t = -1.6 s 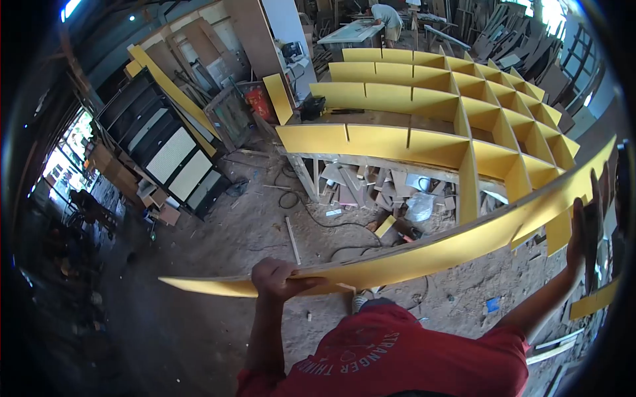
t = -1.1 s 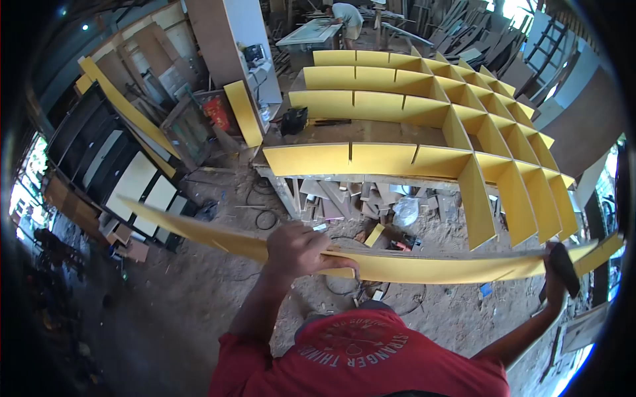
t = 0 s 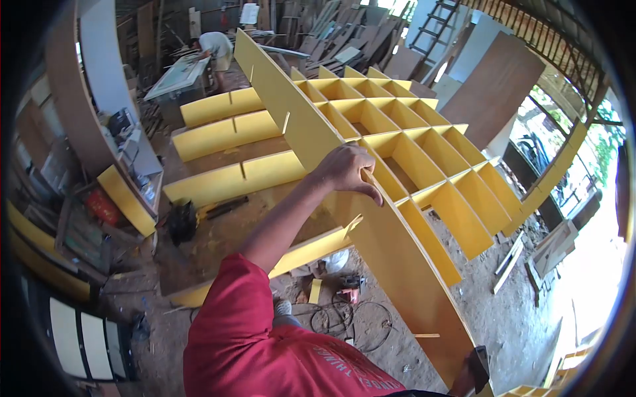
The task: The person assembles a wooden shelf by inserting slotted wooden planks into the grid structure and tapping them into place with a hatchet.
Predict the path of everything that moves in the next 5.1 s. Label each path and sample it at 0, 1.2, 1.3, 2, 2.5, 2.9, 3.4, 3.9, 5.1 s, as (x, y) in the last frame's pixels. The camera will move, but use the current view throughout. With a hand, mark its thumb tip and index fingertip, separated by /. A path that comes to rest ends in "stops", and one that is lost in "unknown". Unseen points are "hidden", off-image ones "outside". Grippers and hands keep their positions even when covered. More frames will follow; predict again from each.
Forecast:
yellow slotted plank: (353, 198) (346, 183) (346, 185) (331, 171) (331, 166) (336, 183) (334, 182) (336, 187) (329, 188)
hatchet with wooden handle: (478, 369) (452, 356) (449, 359) (401, 255) (390, 239) (393, 242) (394, 248) (391, 249) (385, 214)
left hand: (377, 204)/(359, 172) (332, 162)/(350, 170) (332, 166)/(348, 173) (321, 158)/(333, 165) (321, 157)/(332, 163) (320, 166)/(334, 171) (342, 226)/(341, 208) (326, 236)/(339, 226) (327, 190)/(346, 170)
right hand: (468, 356)/(477, 351) (446, 333)/(460, 328) (444, 334)/(457, 329) (389, 238)/(393, 244) (384, 228)/(388, 223) (386, 234)/(394, 227) (386, 236)/(394, 229) (383, 237)/(392, 232) (374, 209)/(376, 210)

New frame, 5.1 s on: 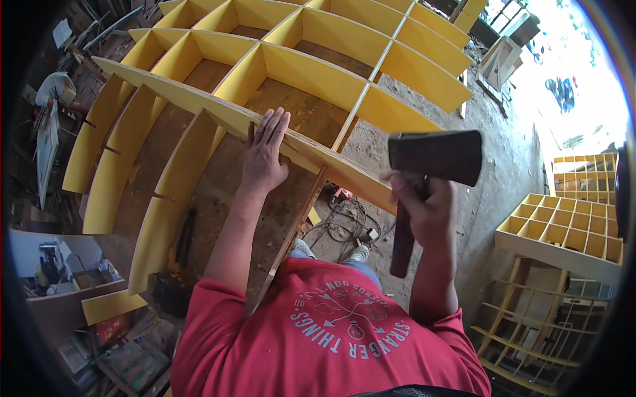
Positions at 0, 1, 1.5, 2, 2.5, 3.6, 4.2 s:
yellow slotted plank: (263, 129) (167, 80) stops
hatchet with wooden handle: (417, 179) (348, 164) (307, 336) outside outside (78, 332) (51, 219)
left hand: (278, 153)/(287, 113) (298, 259)/(282, 230) (315, 374)/(292, 371) outside outside (70, 340)/(70, 330) (45, 241)/(46, 236)
right hand: (397, 177)/(398, 174) (336, 175)/(335, 159) (291, 346)/(303, 338) outside outside (86, 347)/(86, 340) (52, 235)/(55, 232)

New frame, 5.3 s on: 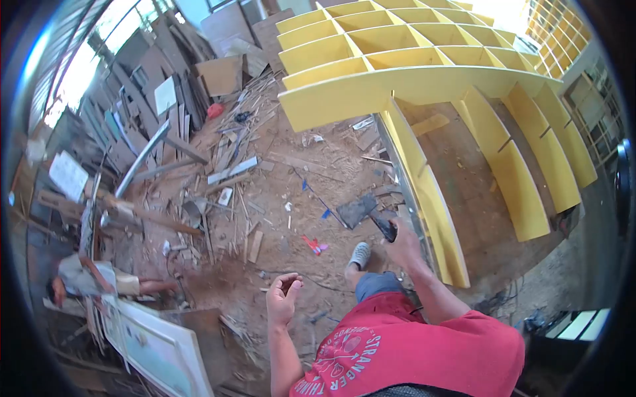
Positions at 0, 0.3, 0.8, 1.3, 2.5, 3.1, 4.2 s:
yellow slotted plank: (442, 85) (442, 85) (431, 87) (431, 84) (453, 94) (482, 91) (485, 84)
hatchet with wooden handle: (370, 216) (367, 161) (386, 126) (422, 66) (466, 66) (509, 75) (483, 69)
left hand: (296, 281)/(295, 275) (285, 171)/(285, 168) (323, 91)/(330, 80) (323, 87)/(328, 83) (331, 116)/(337, 112) (432, 91)/(436, 80) (431, 89)/(437, 83)
right hand: (384, 239)/(392, 222) (379, 177)/(385, 164) (387, 140)/(397, 132) (408, 71)/(412, 75) (463, 74)/(470, 82) (506, 79)/(511, 86) (479, 74)/(482, 83)

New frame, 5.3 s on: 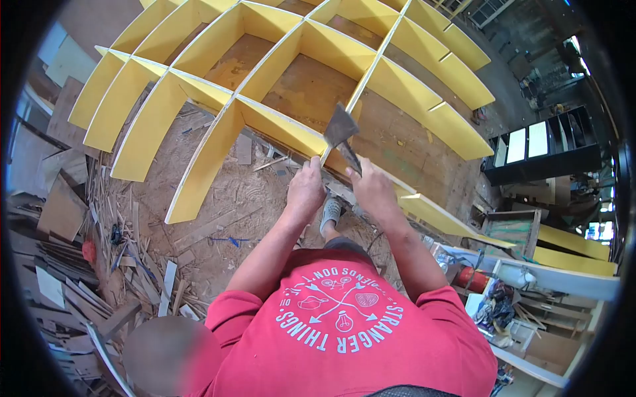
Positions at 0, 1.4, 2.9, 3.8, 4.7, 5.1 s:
hatchet with wooden handle: (346, 142) (451, 281) (534, 199) (536, 129) (515, 50) (489, 21)
left hand: (316, 181)/(315, 164) (395, 207)/(402, 186) (447, 194)/(437, 178) (514, 101)/(513, 100) (483, 58)/(482, 50) (484, 43)/(484, 38)
right hand: (350, 171)/(364, 166) (439, 295)/(438, 295) (529, 201)/(527, 201) (535, 134)/(533, 135) (517, 54)/(516, 54) (491, 27)/(490, 26)

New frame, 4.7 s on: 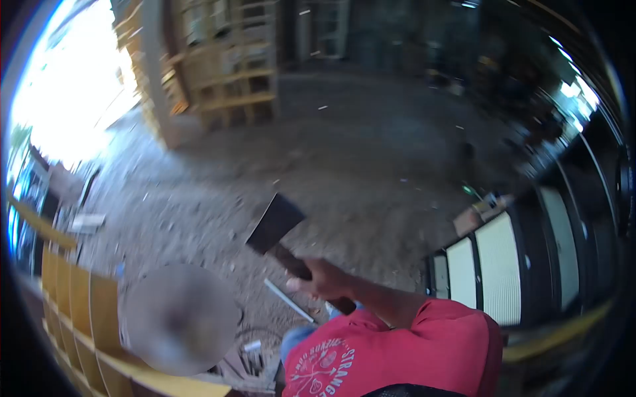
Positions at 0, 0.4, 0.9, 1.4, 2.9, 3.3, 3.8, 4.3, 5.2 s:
hatchet with wooden handle: (286, 250) (186, 206) (141, 164) (111, 158) (38, 196) (35, 199) (31, 202) stops
yellow slotted plank: (42, 226) (42, 226) (42, 226) (42, 226) (42, 226) (42, 226) (42, 226) (27, 208) hidden
left hand: (208, 394)/outside (174, 390)/(160, 396) (160, 261)/(159, 266) (156, 252)/(160, 259) unknown
right hand: (291, 281)/(294, 270) (195, 229)/(195, 223) (144, 177)/(145, 173) (108, 166)/(109, 166) (38, 204)/(40, 202) (35, 207)/(36, 206) (30, 207)/(32, 207) stops

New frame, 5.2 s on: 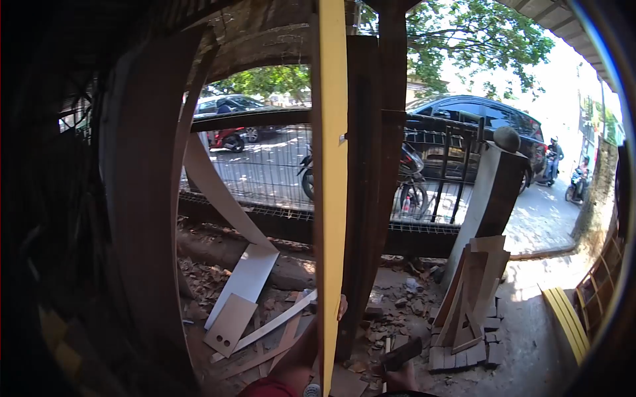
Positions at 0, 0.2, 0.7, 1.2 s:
hatchet with wooden handle: (399, 357) (400, 384) outside hidden
yellow slotted plank: (333, 174) (234, 197) (67, 338) hidden
left hand: (325, 285)/(343, 294) (302, 337)/(318, 337) unknown
right hand: (375, 367)/(383, 360) outside/(385, 384) unknown

